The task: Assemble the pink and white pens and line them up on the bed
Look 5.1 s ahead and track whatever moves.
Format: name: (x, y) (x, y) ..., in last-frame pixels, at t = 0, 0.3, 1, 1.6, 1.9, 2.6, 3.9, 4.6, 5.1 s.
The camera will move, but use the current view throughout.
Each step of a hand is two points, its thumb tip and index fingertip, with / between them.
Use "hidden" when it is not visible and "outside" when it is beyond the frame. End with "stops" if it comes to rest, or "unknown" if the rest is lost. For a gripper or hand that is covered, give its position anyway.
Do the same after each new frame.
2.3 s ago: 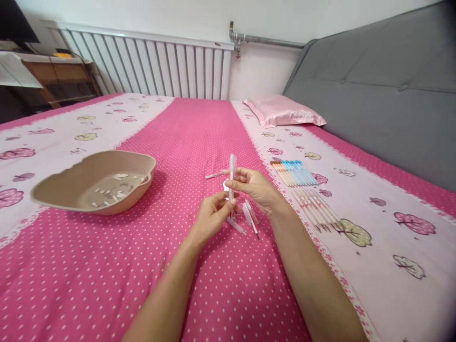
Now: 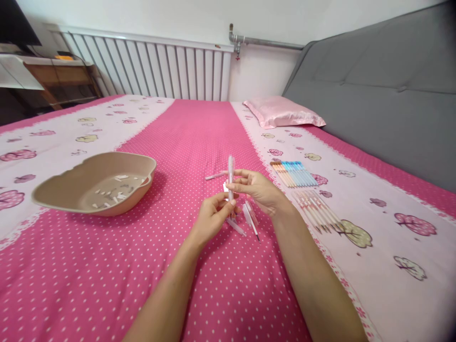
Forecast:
right hand: (226, 187)/(226, 174) (226, 187)/(227, 174) (227, 187)/(225, 175) (225, 188)/(224, 176) (228, 186)/(224, 177) (226, 187)/(223, 177) (229, 186)/(221, 177) (223, 188)/(222, 182) (226, 188)/(219, 183)

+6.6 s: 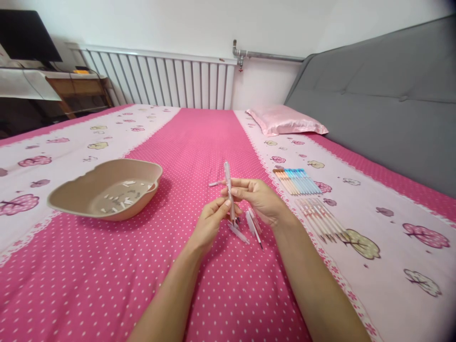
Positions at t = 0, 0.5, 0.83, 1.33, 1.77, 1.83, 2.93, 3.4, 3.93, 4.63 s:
pink and white pen: (230, 192) (229, 192) (228, 190) (206, 181) (207, 183) (207, 183) (338, 202) (351, 216) (340, 213) (340, 215)
left hand: (233, 201)/(242, 209) (235, 200)/(240, 209) (236, 199)/(237, 207) (220, 187)/(211, 191) (221, 189)/(214, 193) (219, 189)/(216, 192) (205, 280)/(191, 246) (204, 290)/(190, 253) stops
right hand: (227, 191)/(221, 184) (226, 193)/(224, 186) (223, 189)/(222, 182) (215, 205)/(225, 199) (213, 208)/(221, 201) (215, 206)/(221, 201) (344, 216)/(338, 220) (367, 230)/(369, 229) (354, 228)/(358, 226) (353, 231)/(357, 228)

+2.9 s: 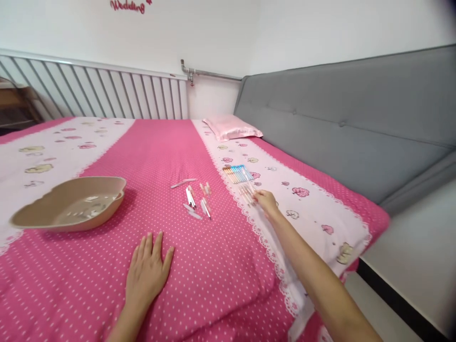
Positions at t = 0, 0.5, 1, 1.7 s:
pink and white pen: (249, 185) (263, 193) (258, 192) (259, 194)
right hand: (252, 192)/(251, 196) (270, 199)/(273, 198) (265, 200)/(268, 198) (265, 201)/(268, 199)

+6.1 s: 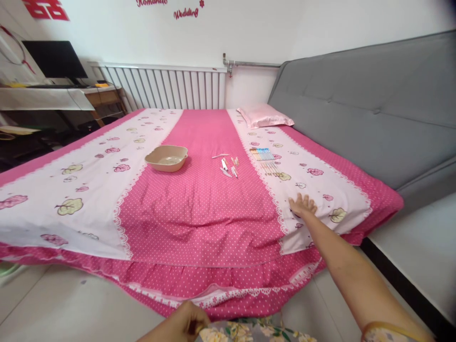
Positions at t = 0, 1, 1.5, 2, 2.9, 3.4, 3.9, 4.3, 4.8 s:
translucent pen grip section: hidden hidden hidden (231, 166) (231, 164) (221, 153) (215, 153) (216, 154) (222, 154)
white pen refill: hidden hidden hidden (223, 158) (223, 158) (224, 161) (224, 163) (223, 157) (231, 139)
left hand: outside (190, 234)/(194, 231) (206, 161)/(205, 161) (212, 156)/(211, 156) (219, 158)/(218, 160) (223, 156)/(222, 156) (218, 155)/(217, 155) (219, 156)/(219, 156) (223, 157)/(224, 156)
right hand: (291, 198)/(300, 194) (288, 197)/(298, 194) (275, 183)/(279, 181) (235, 154)/(235, 154) (231, 163)/(231, 164) (223, 153)/(224, 154) (224, 166)/(226, 169) (224, 159)/(225, 162) (228, 142)/(231, 138)

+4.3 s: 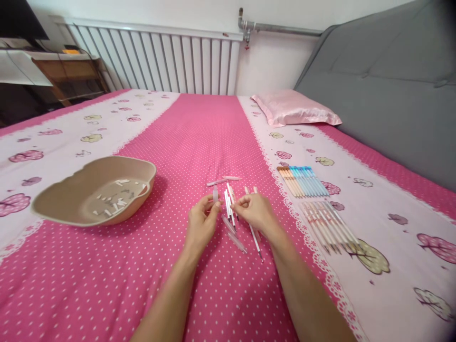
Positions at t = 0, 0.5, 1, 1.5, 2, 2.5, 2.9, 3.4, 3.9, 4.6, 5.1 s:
translucent pen grip section: (215, 198) (230, 202) (230, 204) (233, 206) (232, 207) (229, 202) (215, 196) (216, 200) (211, 201) stops
white pen refill: (232, 198) (262, 171) (255, 174) (249, 178) (239, 187) (228, 193) (214, 188) (214, 190) (209, 191) stops
pink patterned pen barrel: (256, 192) (256, 192) (256, 192) (256, 192) (256, 192) (256, 192) (256, 192) (248, 197) (247, 205) (244, 203) (246, 198)
left hand: (222, 202)/(222, 196) (232, 208)/(235, 201) (233, 210)/(236, 202) (235, 211)/(239, 208) (236, 211)/(240, 205) (236, 209)/(236, 197) (219, 203)/(221, 195) (219, 205)/(222, 200) (214, 207)/(218, 202) stops
right hand: (233, 205)/(235, 211) (254, 181)/(260, 164) (251, 185)/(271, 148) (250, 187)/(259, 151) (245, 189)/(240, 163) (259, 185)/(252, 163) (264, 202)/(265, 200) (249, 204)/(252, 191) (250, 204)/(256, 193) (248, 207)/(250, 203) (247, 202)/(245, 205)

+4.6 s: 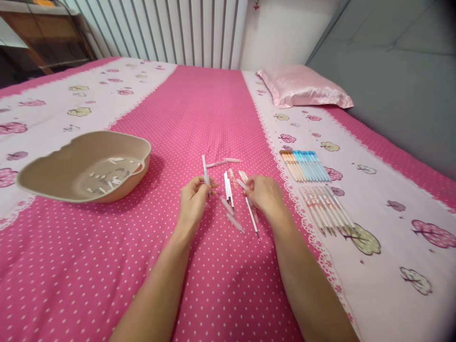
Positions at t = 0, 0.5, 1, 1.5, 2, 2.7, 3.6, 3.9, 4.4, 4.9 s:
translucent pen grip section: (207, 181) (207, 179) (214, 183) (214, 183) (211, 180) (190, 178) (227, 190) stops
white pen refill: (206, 171) (206, 171) (214, 174) (215, 173) (211, 172) (188, 170) (232, 182) stops
pink patterned pen barrel: (242, 185) (244, 180) (244, 170) (242, 169) (242, 182) hidden (246, 183) stops
pink pen barrel with clip: (216, 163) (216, 163) (216, 163) (216, 163) (216, 163) (216, 163) (272, 150) (268, 151) (249, 161) (249, 163)
left hand: (210, 187)/(214, 182) (211, 188)/(215, 182) (217, 188)/(220, 183) (217, 188)/(221, 183) (216, 186)/(217, 180) (195, 184)/(198, 179) (232, 194)/(233, 191) (234, 196)/(236, 191) stops
right hand: (246, 189)/(248, 186) (246, 184)/(243, 187) (244, 172)/(237, 170) (242, 172)/(238, 168) (241, 182)/(240, 182) (223, 168)/(217, 159) (264, 154)/(266, 155) (261, 156)/(262, 154) (244, 166)/(244, 160) (242, 168)/(242, 161)

